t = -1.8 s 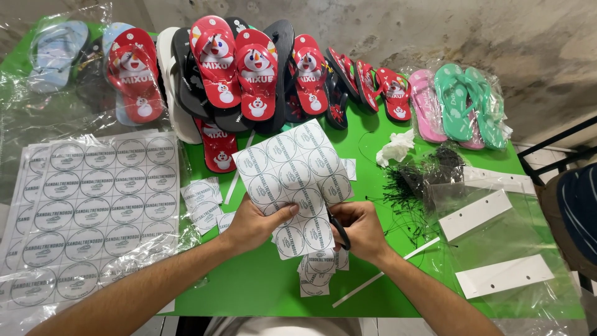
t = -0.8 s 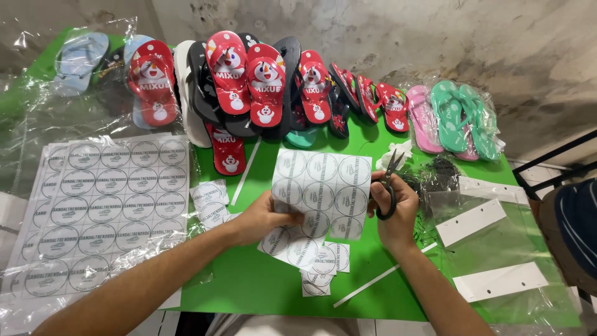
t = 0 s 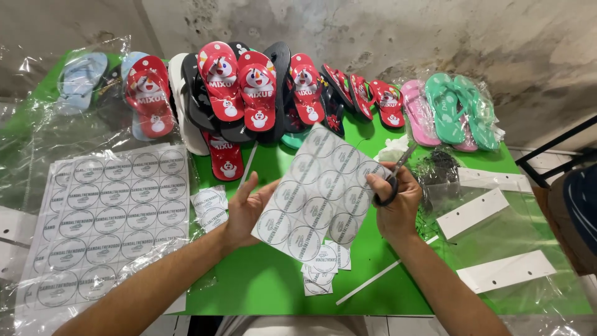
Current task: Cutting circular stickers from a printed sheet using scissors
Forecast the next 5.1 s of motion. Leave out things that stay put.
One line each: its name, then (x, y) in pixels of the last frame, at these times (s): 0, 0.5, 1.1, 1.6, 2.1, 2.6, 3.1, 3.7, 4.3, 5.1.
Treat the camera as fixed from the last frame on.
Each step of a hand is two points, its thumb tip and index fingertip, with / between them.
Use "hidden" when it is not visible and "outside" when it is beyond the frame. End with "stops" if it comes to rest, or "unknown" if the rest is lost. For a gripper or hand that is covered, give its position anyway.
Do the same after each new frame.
printed sticker sheet: (322, 194) (305, 172) (282, 163) (279, 167) (280, 168) (284, 171) (288, 168) (289, 165) (277, 174) (281, 184)
black-handled scissors: (392, 177) (380, 185) (352, 203) (319, 234) (322, 233) (321, 228) (321, 228) (323, 228) (331, 242) (522, 160)
left hand: (255, 174)/(301, 178) (313, 230)/(316, 223) (287, 194)/(282, 195) (292, 196)/(291, 196) (298, 199)/(295, 201) (305, 209)/(302, 215) (308, 203)/(307, 216) (300, 204)/(301, 212) (302, 205)/(302, 215) (301, 210)/(307, 214)
right hand: (369, 173)/(379, 165) (359, 182)/(371, 173) (331, 205)/(338, 195) (305, 250)/(306, 241) (305, 241)/(308, 237) (305, 237)/(307, 231) (305, 238)/(308, 231) (307, 238)/(311, 232) (314, 253)/(317, 245) (528, 173)/(545, 159)

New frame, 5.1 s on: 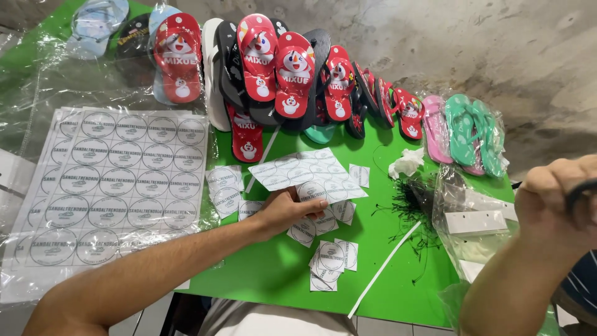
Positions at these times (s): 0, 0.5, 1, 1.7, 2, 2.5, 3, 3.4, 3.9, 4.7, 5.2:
printed sticker sheet: (308, 175) (304, 171) (305, 169) (322, 178) stops
black-handled scissors: (580, 194) hidden hidden (349, 256) (342, 256) stops
left hand: (326, 204)/(328, 209) (317, 192)/(315, 200) (312, 197)/(319, 197) (324, 209)/(323, 213) (327, 216)/(326, 218) (327, 222)/(329, 227) (328, 224)/(327, 230) (328, 223)/(327, 230) (327, 221)/(325, 233) (331, 220)/(328, 225) (331, 221)/(331, 226)

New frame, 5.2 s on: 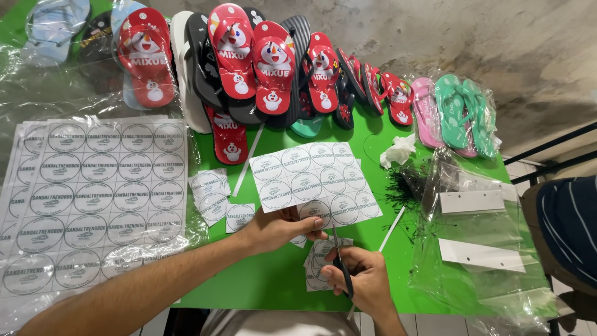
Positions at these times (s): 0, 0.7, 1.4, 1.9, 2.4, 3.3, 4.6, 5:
printed sticker sheet: (314, 181) (314, 180) (314, 186) (313, 186) (306, 184) (305, 181) (306, 188) (306, 189)
left hand: (323, 223)/(324, 227) (323, 222)/(324, 229) (319, 218)/(312, 226) (320, 223)/(319, 229) (319, 225)/(321, 220) (320, 226)/(322, 217) (321, 230)/(315, 233) (321, 232)/(306, 243)
right hand: (323, 268)/(327, 264) (324, 267)/(327, 263) (322, 268)/(327, 266) (323, 267)/(328, 265) (321, 267)/(327, 265) (321, 269)/(328, 271) (320, 274)/(331, 279) (320, 275)/(332, 280)

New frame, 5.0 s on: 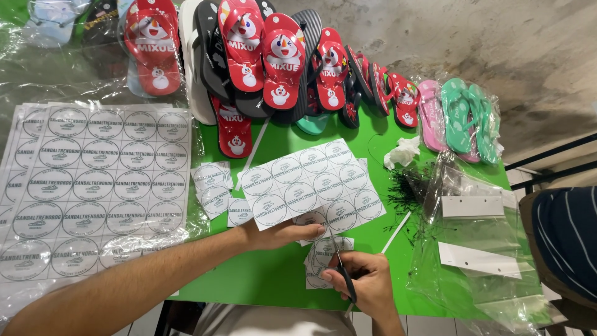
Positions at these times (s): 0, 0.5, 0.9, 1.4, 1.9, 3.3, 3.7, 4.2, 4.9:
left hand: (325, 229)/(308, 240) (325, 228)/(312, 238) (325, 231)/(315, 238) (325, 232)/(318, 235) (326, 235)/(323, 231) (326, 238)/(320, 238) (326, 239)/(321, 235) (327, 240)/(316, 238) (328, 241)/(322, 237)

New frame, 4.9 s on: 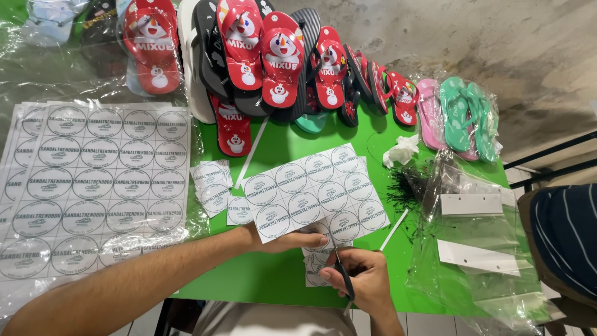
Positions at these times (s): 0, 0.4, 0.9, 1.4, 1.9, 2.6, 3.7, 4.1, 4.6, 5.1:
printed sticker sheet: (313, 192) (314, 192) (314, 192) (315, 194) (316, 195) (317, 195) (318, 194) (320, 195) (320, 183) (318, 176)
black-handled scissors: (340, 264) (340, 264) (340, 264) (340, 264) (339, 264) (340, 264) (340, 262) (340, 263) (334, 262) (380, 242)
cut-out square sticker: hidden hidden hidden hidden hidden hidden (316, 242) (312, 244) (284, 263) (284, 263)
left hand: (327, 240)/(322, 235) (326, 240)/(323, 234) (326, 241)/(322, 233) (327, 242)/(325, 232) (327, 244)/(323, 239) (327, 246)/(332, 236) (328, 247)/(336, 232) (323, 249)/(331, 226) (313, 203)/(328, 221) (292, 191)/(301, 207)
right hand: (320, 271)/(329, 273) (320, 270)/(329, 274) (320, 270)/(329, 273) (320, 270)/(330, 274) (320, 269)/(329, 271) (321, 269)/(329, 267) (321, 268)/(334, 269) (321, 266)/(330, 263) (314, 271)/(323, 262) (361, 239)/(368, 233)

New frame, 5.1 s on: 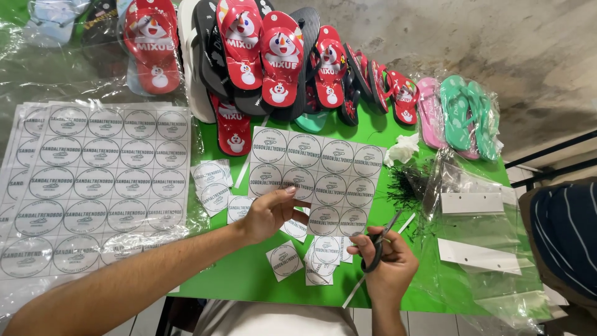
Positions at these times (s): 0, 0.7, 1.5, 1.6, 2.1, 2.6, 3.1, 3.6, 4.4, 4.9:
printed sticker sheet: (317, 175) (306, 194) (278, 171) (278, 171) (282, 174) (278, 177) stops
black-handled scissors: (380, 241) (382, 246) (336, 264) (336, 261) stops
left hand: (292, 190)/(301, 206) (326, 231)/(338, 231) (323, 218)/(318, 231) (322, 218)/(313, 234) (323, 224)/(307, 238) (322, 225)/(313, 231) (322, 226)/(308, 236) (323, 227)/(299, 237) (323, 226)/(310, 237) (323, 226)/(302, 236)
right hand: (360, 237)/(368, 232) (357, 241)/(368, 235) (316, 268)/(324, 252) (315, 267)/(326, 252) (317, 267)/(329, 260) stops

